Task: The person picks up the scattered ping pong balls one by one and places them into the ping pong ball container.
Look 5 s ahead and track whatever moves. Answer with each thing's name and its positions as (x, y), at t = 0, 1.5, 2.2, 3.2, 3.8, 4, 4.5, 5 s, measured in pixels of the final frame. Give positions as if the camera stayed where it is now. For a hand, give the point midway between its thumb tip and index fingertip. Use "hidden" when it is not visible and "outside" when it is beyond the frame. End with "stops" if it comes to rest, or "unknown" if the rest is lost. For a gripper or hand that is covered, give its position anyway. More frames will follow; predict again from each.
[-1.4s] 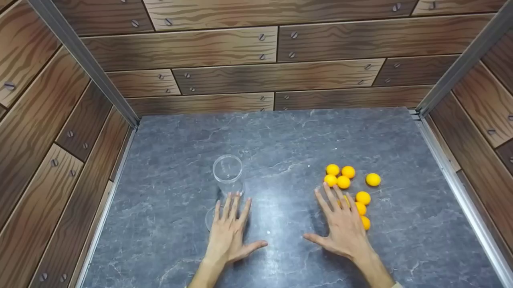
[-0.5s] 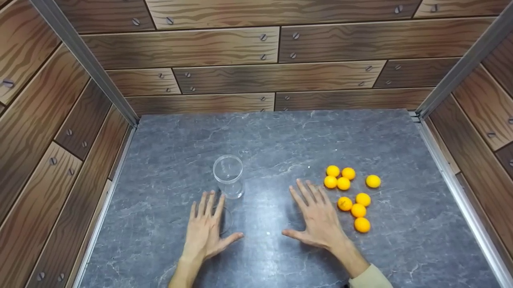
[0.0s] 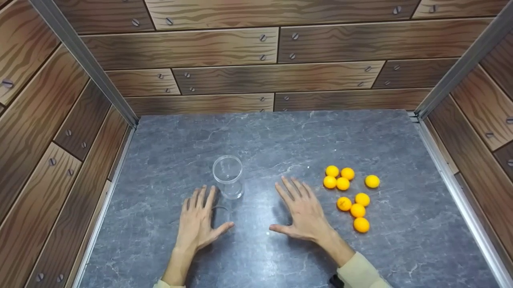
clear plastic cylindrical container: (228, 178) (228, 178) (229, 177) (233, 179) (240, 181) (242, 181) (249, 183) (255, 184)
left hand: (231, 207) (228, 184) (230, 182) (235, 183) (242, 185) (244, 185) (250, 187) (256, 188)
right hand: (280, 207) (252, 184) (247, 180) (252, 182) (258, 184) (260, 184) (266, 186) (272, 188)

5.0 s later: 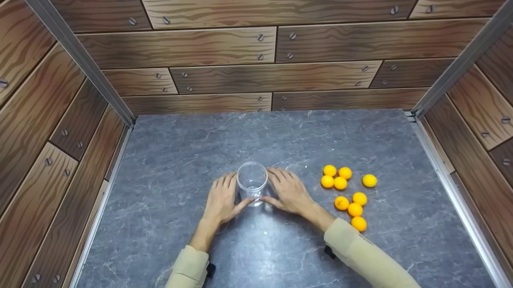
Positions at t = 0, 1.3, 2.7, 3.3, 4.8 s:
clear plastic cylindrical container: (252, 183) (265, 184) (268, 185) hidden (269, 185)
left hand: (254, 188) (266, 189) (273, 188) unknown
right hand: (270, 188) (281, 189) (295, 190) (308, 187) (328, 182)

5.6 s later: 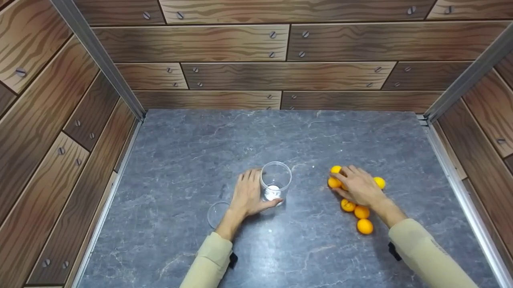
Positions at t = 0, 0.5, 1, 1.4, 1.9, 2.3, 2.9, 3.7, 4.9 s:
orange ping pong ball: (334, 182) (334, 182) (334, 183) (332, 184) (328, 181) (326, 180) (318, 180) (309, 175) (286, 172)
right hand: (336, 184) (338, 186) (338, 186) (336, 187) (332, 185) (329, 184) (323, 185) (314, 180) (293, 177)

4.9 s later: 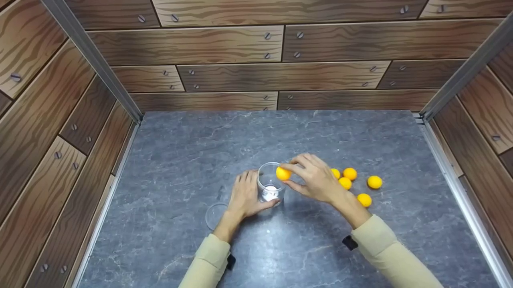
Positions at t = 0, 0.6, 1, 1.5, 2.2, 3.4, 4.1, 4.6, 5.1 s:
orange ping pong ball: (283, 173) (274, 174) (271, 172) (268, 173) (267, 174) (271, 196) stops
right hand: (289, 177) (281, 178) (278, 178) (275, 177) (273, 179) (277, 177) (291, 172) (308, 171) (321, 170)

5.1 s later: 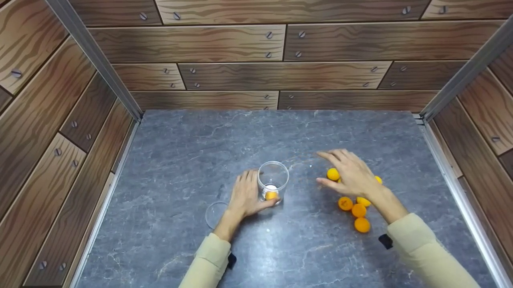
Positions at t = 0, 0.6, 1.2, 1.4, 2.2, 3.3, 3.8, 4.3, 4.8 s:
orange ping pong ball: (333, 174) (333, 174) (333, 174) (333, 174) (333, 174) (331, 174) (329, 170) (325, 168) (320, 165)
right hand: (322, 170) (332, 171) (333, 174) (333, 174) (334, 175) (333, 176) (330, 174) (327, 172) (322, 170)

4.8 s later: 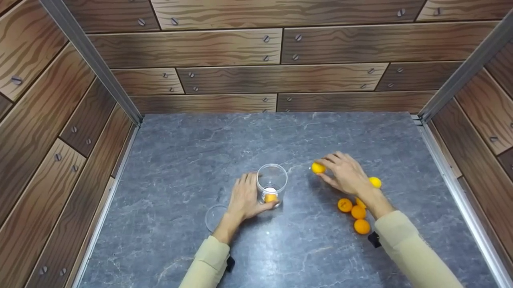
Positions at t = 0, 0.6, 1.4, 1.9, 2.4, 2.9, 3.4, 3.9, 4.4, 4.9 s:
orange ping pong ball: (318, 167) (308, 163) (297, 164) (292, 164) (285, 167) (276, 173) (270, 177) (268, 177) (266, 175) (268, 188)
right hand: (321, 172) (312, 168) (301, 168) (296, 169) (290, 171) (281, 177) (276, 180) (273, 180) stops

